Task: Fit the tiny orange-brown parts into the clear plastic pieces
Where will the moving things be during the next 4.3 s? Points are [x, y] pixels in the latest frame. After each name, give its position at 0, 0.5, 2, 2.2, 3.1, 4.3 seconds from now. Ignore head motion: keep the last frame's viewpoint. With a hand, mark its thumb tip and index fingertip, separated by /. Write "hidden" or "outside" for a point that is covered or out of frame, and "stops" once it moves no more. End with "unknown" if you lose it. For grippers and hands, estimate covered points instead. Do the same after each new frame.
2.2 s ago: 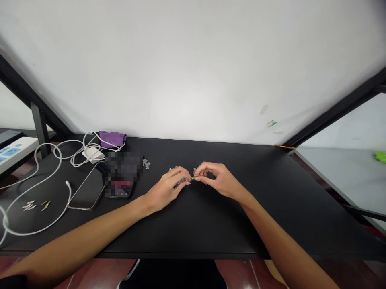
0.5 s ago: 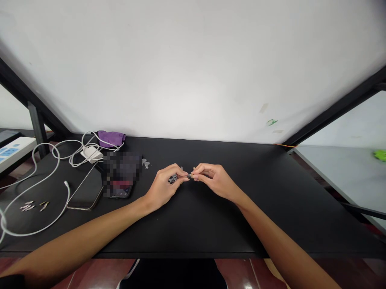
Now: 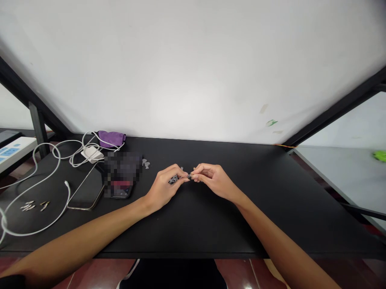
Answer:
clear round plastic piece: [189, 177] [189, 176] [195, 165] [195, 166] hidden hidden
right hand: [192, 175]/[194, 178] [191, 175]/[193, 177] [199, 166]/[198, 167] [198, 166]/[197, 167] [196, 170]/[193, 171] [193, 176]/[190, 178]

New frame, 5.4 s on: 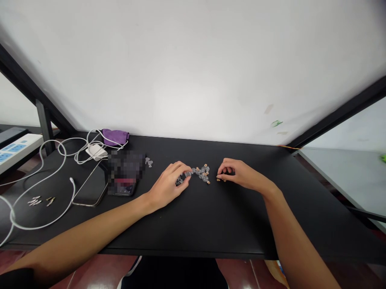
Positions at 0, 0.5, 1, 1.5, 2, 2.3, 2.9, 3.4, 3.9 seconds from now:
clear round plastic piece: [188, 174] [188, 174] [190, 172] [191, 174] [194, 175] [194, 175] [194, 172] [215, 170] hidden
left hand: [188, 176]/[193, 173] [189, 177]/[194, 173] [190, 176]/[194, 172] [191, 178]/[195, 175] [192, 180]/[195, 175] [193, 180]/[194, 177] [193, 181]/[193, 171] [186, 191]/[180, 183] [194, 187]/[192, 184]
right hand: [217, 175]/[220, 177] [212, 171]/[211, 170] [202, 175]/[200, 172] [199, 175]/[198, 174] [199, 175]/[197, 173] [199, 175]/[197, 174] [200, 173]/[199, 174] [219, 168]/[220, 171] [211, 173]/[213, 176]

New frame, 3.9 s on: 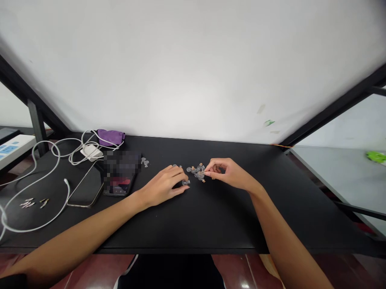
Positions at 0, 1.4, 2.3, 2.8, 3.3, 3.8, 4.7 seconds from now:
clear round plastic piece: [186, 183] [191, 181] [190, 180] [189, 181] [189, 178] [192, 178] [201, 181]
left hand: [188, 186]/[187, 183] [188, 183]/[190, 180] [189, 185]/[187, 181] [189, 186]/[188, 181] [187, 186]/[187, 182] [187, 184]/[186, 181] [179, 180]/[178, 179]
right hand: [205, 172]/[207, 175] [214, 179]/[217, 177] [195, 182]/[194, 178] [193, 180]/[191, 179] [191, 176]/[190, 179] [189, 176]/[191, 179] [200, 178]/[202, 180]

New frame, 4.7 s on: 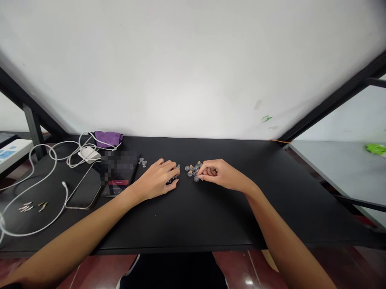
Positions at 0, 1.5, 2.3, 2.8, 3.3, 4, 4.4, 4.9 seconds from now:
clear round plastic piece: [197, 178] [210, 189] stops
left hand: [177, 179]/[176, 178] [184, 181]/[186, 177] [185, 181]/[187, 177] [186, 184]/[187, 178] [187, 181]/[185, 176] [186, 176]/[184, 172] [186, 176]/[184, 171] [186, 177]/[181, 175]
right hand: [198, 176]/[200, 178] [211, 165]/[212, 166] [202, 174]/[203, 173] [191, 180]/[191, 177] [190, 179]/[189, 177] [190, 176]/[190, 173] [191, 174]/[190, 173] [189, 173]/[190, 175]

